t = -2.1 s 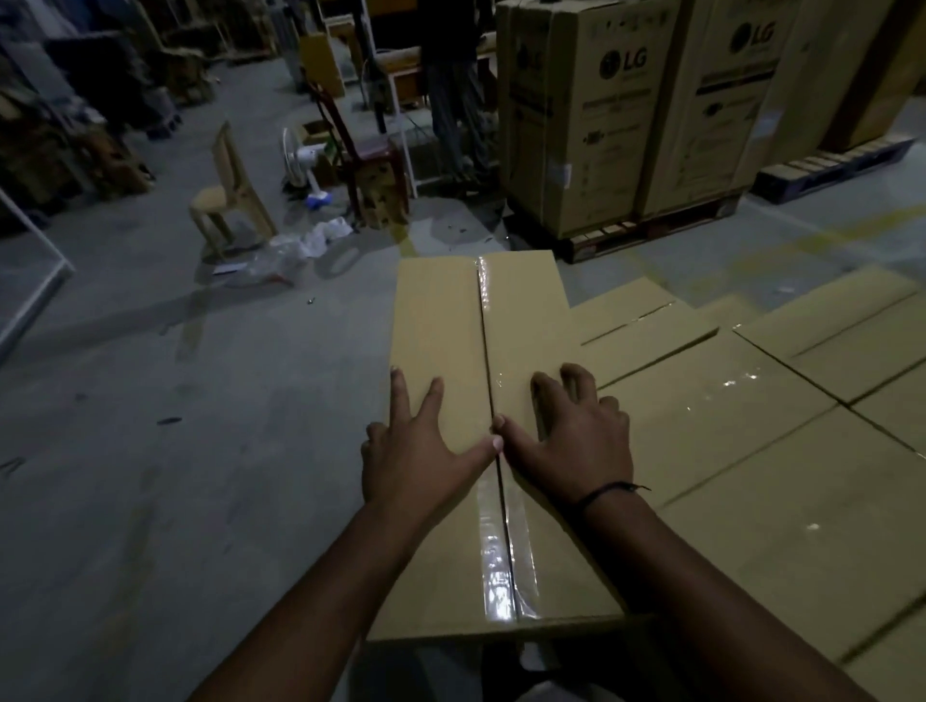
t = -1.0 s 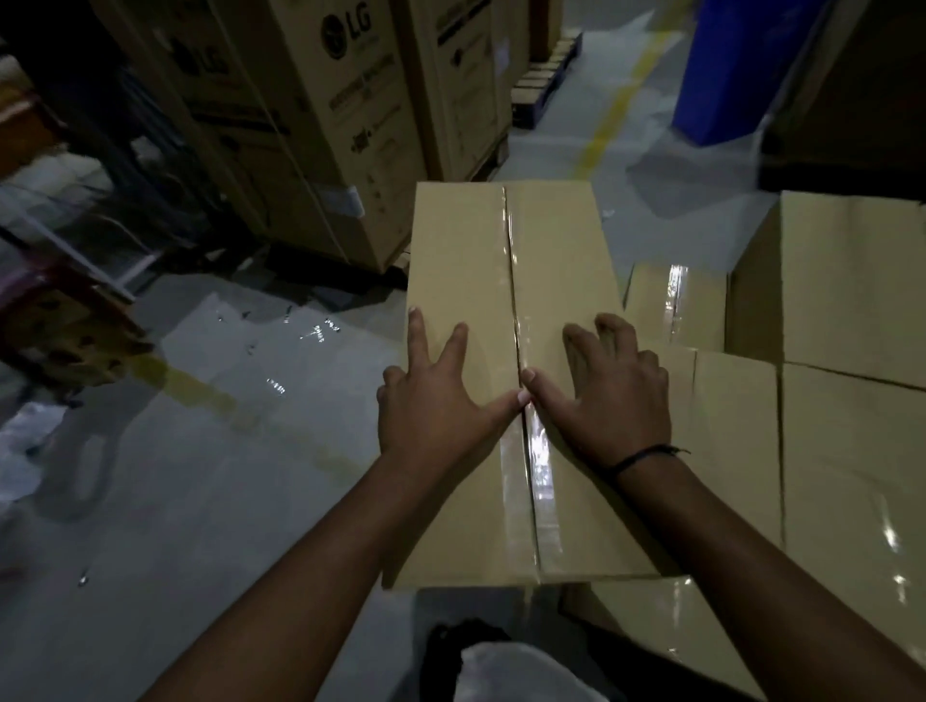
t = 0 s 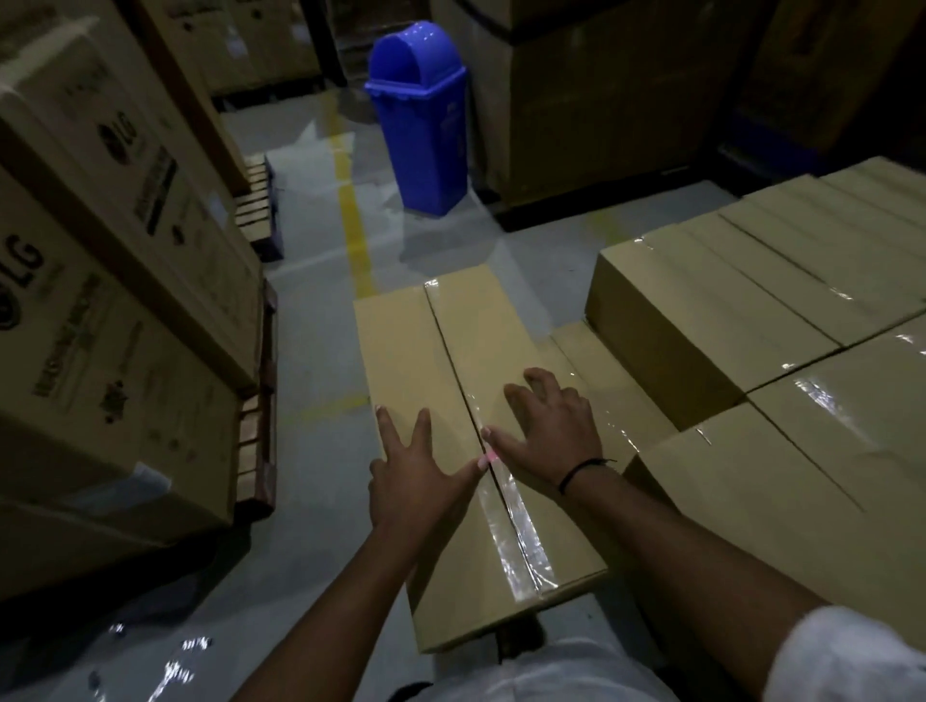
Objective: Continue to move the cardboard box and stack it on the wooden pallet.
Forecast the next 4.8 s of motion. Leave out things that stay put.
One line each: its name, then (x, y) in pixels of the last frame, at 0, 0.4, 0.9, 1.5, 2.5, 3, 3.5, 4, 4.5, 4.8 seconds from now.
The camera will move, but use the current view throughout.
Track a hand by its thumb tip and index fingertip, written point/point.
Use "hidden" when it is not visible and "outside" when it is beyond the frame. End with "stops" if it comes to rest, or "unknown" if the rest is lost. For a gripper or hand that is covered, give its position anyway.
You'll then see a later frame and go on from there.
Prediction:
taped brown cardboard box: (475, 431) (461, 399) (522, 353) (567, 338) (607, 342) (605, 336) (605, 337) (613, 339) (610, 330) (610, 327)
taped brown cardboard box: (767, 514) (767, 514) (767, 514) (767, 514) (767, 514) (767, 514) (767, 514) (767, 514) (767, 514) (838, 631)
left hand: (489, 454)/(420, 405) (450, 416)/(401, 365) (514, 359)/(476, 320) (587, 312)/(541, 291) (596, 336)/(578, 329) (540, 295)/(554, 276) (543, 290)/(559, 273) (547, 289)/(556, 270) (569, 323)/(600, 304) (641, 362)/(678, 351)
right hand: (489, 429)/(508, 392) (458, 395)/(489, 366) (520, 344)/(548, 320) (582, 321)/(597, 310) (597, 360)/(622, 334) (553, 345)/(600, 345) (567, 365)/(604, 368) (574, 362)/(602, 363) (591, 374)/(614, 385) (628, 425)/(648, 449)

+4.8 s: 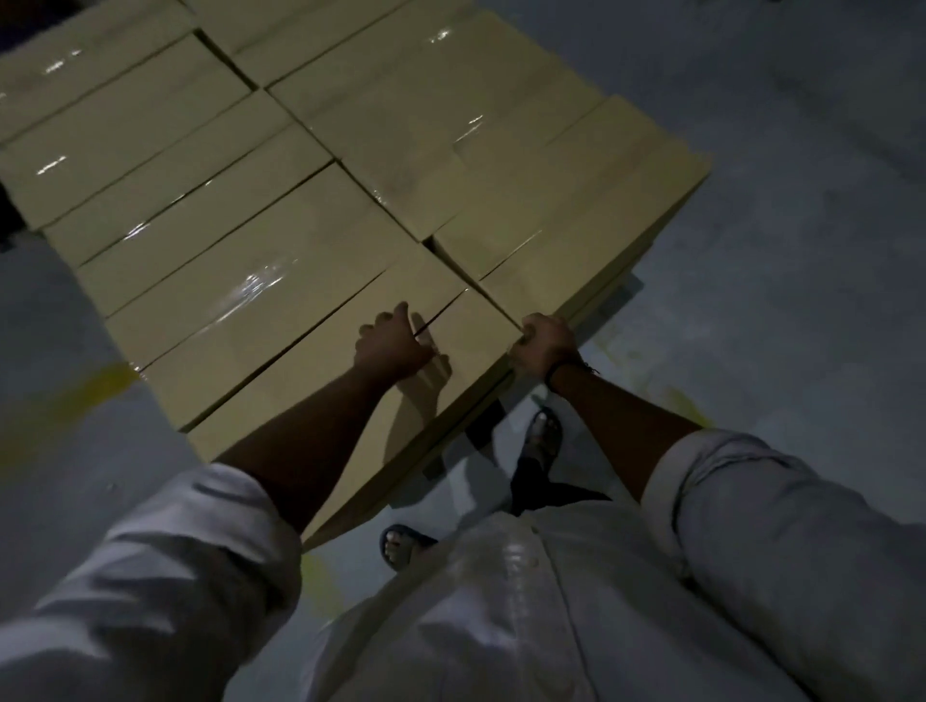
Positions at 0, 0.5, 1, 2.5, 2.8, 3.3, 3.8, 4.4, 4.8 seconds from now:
taped brown cardboard box: (354, 388) (371, 375) (371, 375) (358, 387) (360, 382) (353, 387) (356, 384) stops
taped brown cardboard box: (576, 207) (571, 209) (572, 211) (552, 222) stops
left hand: (434, 338)/(402, 299) (470, 254)/(451, 218) (461, 248)/(450, 224) (277, 473)/(253, 466) (290, 459)/(250, 451) (252, 454)/(202, 447) (185, 490)/(152, 485) (65, 485)/(63, 470) outside
right hand: (514, 347)/(526, 327) (526, 319)/(546, 286) (527, 320)/(539, 286) (447, 391)/(451, 343) (446, 390)/(451, 342) (381, 382)/(387, 334) (254, 464)/(254, 412) (140, 437)/(161, 389) (1, 403)/(39, 354)

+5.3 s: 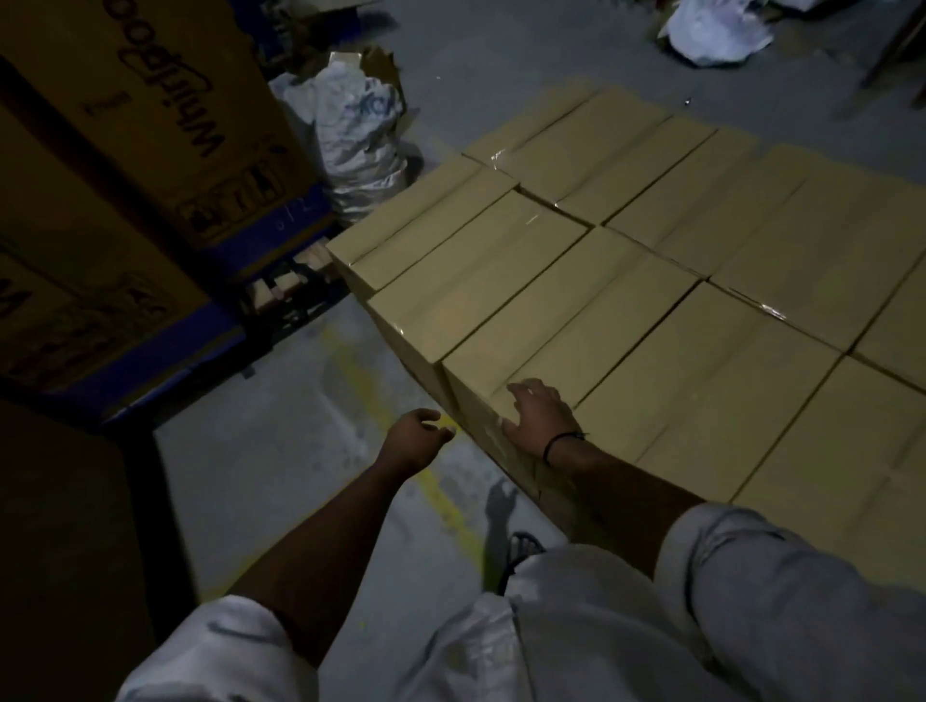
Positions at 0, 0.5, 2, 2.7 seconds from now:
left hand: (455, 427)/(436, 418) (396, 347)/(393, 327) (361, 303)/(365, 296) (340, 298)/(356, 285)
right hand: (499, 423)/(511, 388) (455, 350)/(473, 330) (430, 363)/(447, 362) (404, 350)/(423, 345)

